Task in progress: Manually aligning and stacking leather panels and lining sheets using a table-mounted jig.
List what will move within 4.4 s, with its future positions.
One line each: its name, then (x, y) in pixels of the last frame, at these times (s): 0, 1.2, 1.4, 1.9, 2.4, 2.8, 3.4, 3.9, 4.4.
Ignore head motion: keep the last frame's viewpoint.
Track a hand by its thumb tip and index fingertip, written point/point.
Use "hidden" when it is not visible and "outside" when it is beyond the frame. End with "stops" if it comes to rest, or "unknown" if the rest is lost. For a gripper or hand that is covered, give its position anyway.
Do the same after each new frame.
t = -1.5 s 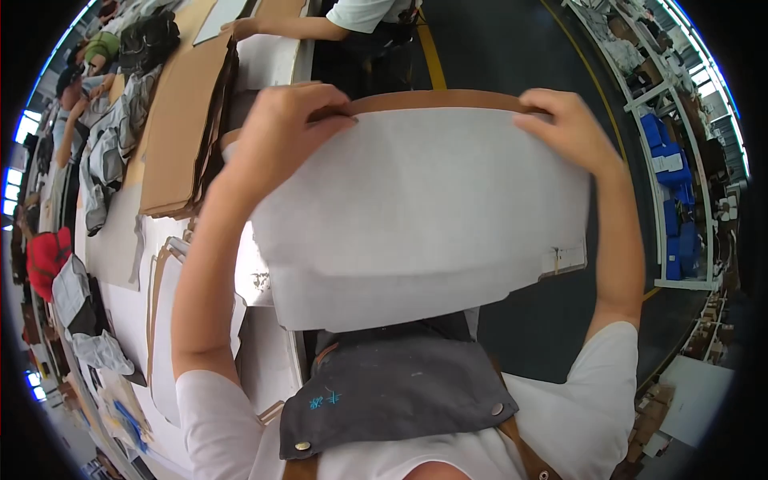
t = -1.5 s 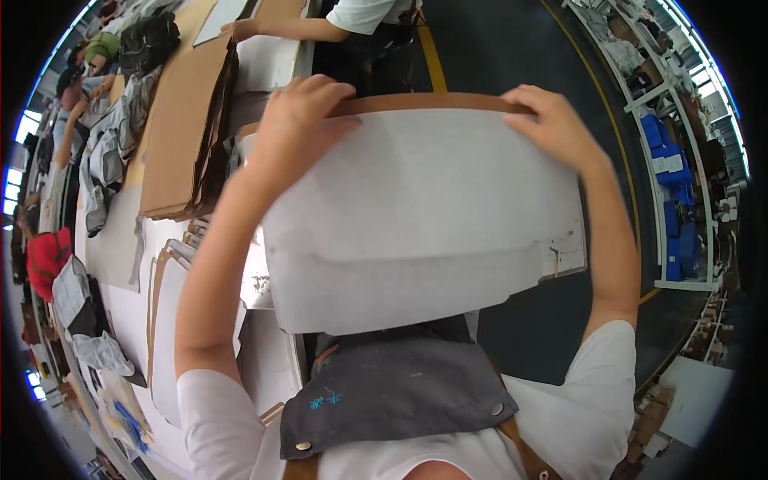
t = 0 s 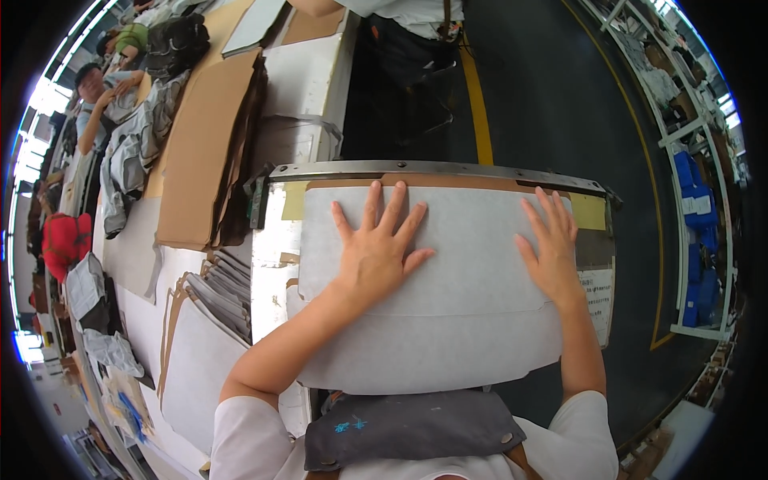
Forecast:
left hand: (425, 250)/(418, 206) (396, 236)/(370, 190) stops

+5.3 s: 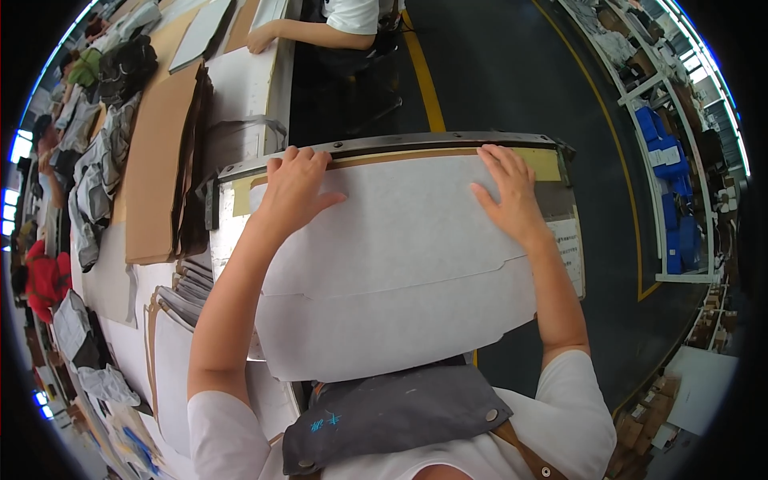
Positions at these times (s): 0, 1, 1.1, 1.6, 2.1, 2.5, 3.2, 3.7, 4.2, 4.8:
white-lined brown leather panel: (396, 222) (415, 234) (297, 292) (189, 381) stops
white-lined brown leather panel: (402, 326) (402, 326) (402, 326) (402, 326) (408, 250) (405, 212) (407, 217) (401, 222) (401, 224) (412, 220)
left hand: (333, 194)/(323, 156) (310, 284)/(301, 273) (169, 346)/(163, 328) (156, 384)/(141, 373) (372, 273)/(360, 229) (363, 223)/(353, 185) (359, 224)/(347, 187) (351, 228)/(341, 189) (349, 229)/(340, 191) (360, 226)/(348, 188)
right hand: (475, 188)/(481, 152) (567, 150)/(562, 135) (576, 114)/(573, 94) (218, 282)/(212, 273) (462, 251)/(449, 217) (462, 208)/(453, 176) unknown

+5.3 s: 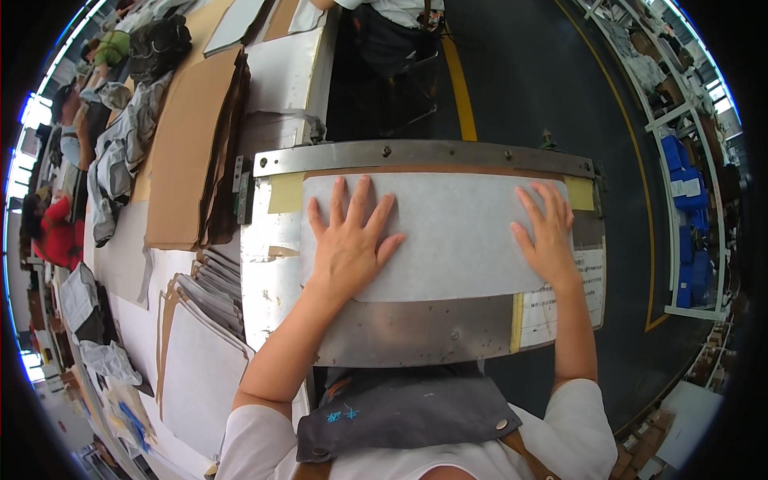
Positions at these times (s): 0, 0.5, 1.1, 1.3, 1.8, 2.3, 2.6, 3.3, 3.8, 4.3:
white-lined brown leather panel: (438, 234) (438, 238) (438, 250) (429, 261) (226, 351) (191, 342) stops
fanned stack of lined leather panels: (291, 459) (291, 459) (291, 459) (291, 459) (291, 459) (291, 459) (296, 455) outside (331, 342) (406, 297)
left hand: (396, 236)/(388, 197) (392, 235)/(385, 198) (384, 216)/(379, 184) (375, 235)/(373, 217) (148, 410)/(135, 399) (253, 477)/outside (257, 478)/(246, 474) unknown
right hand: (515, 228)/(521, 193) (514, 227)/(516, 193) (525, 216)/(533, 188) (518, 220)/(524, 189) (223, 255)/(225, 246) (275, 431)/(272, 427) (288, 418)/(288, 415) (348, 437)/(277, 387) (532, 308)/(541, 241) (539, 271)/(556, 227)

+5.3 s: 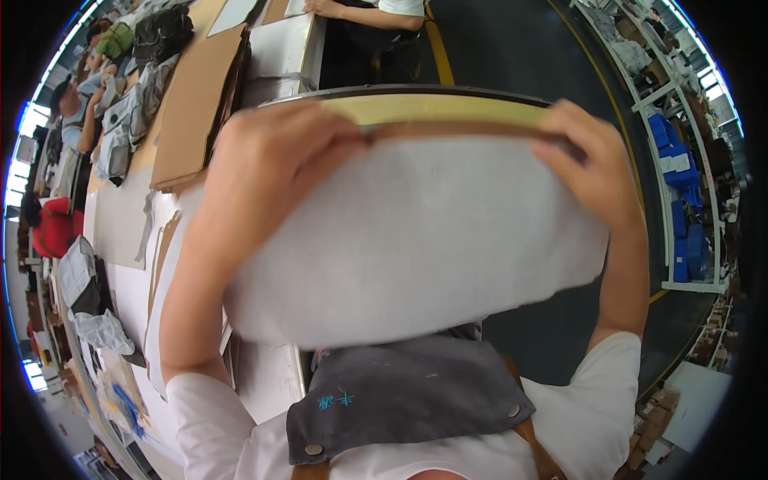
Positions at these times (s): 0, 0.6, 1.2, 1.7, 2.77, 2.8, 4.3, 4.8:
white-lined brown leather panel: (420, 228) (410, 163) stops
left hand: (350, 147)/(341, 138) (398, 164)/(393, 126) (398, 164)/(391, 127) (388, 168)/(374, 130) (386, 167)/(373, 128) (388, 166)/(374, 127) (384, 166)/(364, 127) (312, 158)/(289, 115)
right hand: (536, 152)/(538, 134) (453, 153)/(444, 124) (468, 154)/(465, 124) (477, 159)/(475, 127) (480, 162)/(477, 128) (481, 162)/(479, 128) (476, 161)/(478, 129) (515, 145)/(537, 119)

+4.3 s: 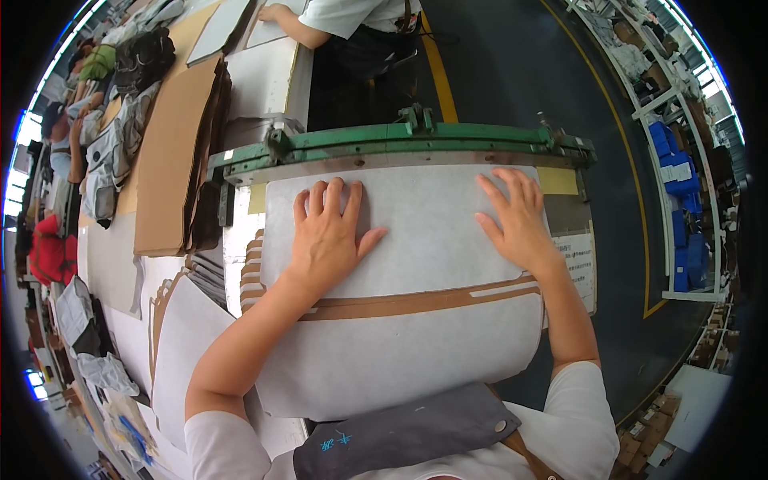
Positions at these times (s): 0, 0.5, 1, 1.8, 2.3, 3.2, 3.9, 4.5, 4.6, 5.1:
white-lined brown leather panel: (192, 336) (192, 336) (192, 336) hidden hidden (219, 323) hidden hidden hidden hidden
white-lined brown leather panel: (406, 230) (407, 226) (333, 225) (214, 359) (201, 368) (208, 365) (181, 379) stops
left hand: (378, 229)/(355, 185) (299, 218)/(271, 172) (202, 253)/(149, 205) (180, 406)/(177, 405) (176, 417)/(177, 418) (178, 359)/(163, 341) (187, 372)/(170, 354) (334, 310)/(329, 283) (339, 299)/(330, 279) (349, 287)/(342, 278)
right hand: (479, 217)/(482, 181) (521, 193)/(546, 162) (518, 133)/(518, 90) (229, 253)/(236, 236) (196, 259)/(201, 251) (209, 292)/(206, 279) (267, 253)/(252, 236) (431, 300)/(428, 258) (433, 299)/(428, 261) (456, 295)/(449, 257)

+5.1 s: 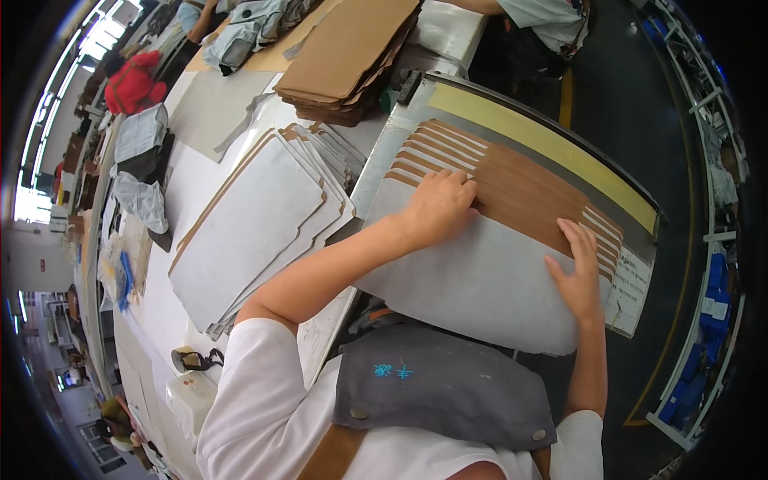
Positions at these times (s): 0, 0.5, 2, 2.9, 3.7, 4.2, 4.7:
white-lined brown leather panel: (480, 278) (503, 272) (529, 187) stops
left hand: (470, 210)/(469, 199) (450, 233)/(456, 228) (512, 176)/(517, 142) (500, 174)/(498, 132) stops
right hand: (546, 261)/(559, 223) (578, 286)/(589, 266) (574, 206)/(583, 180) (572, 209)/(583, 181) (570, 207)/(581, 179) (573, 209)/(583, 181) (574, 209)/(586, 183)

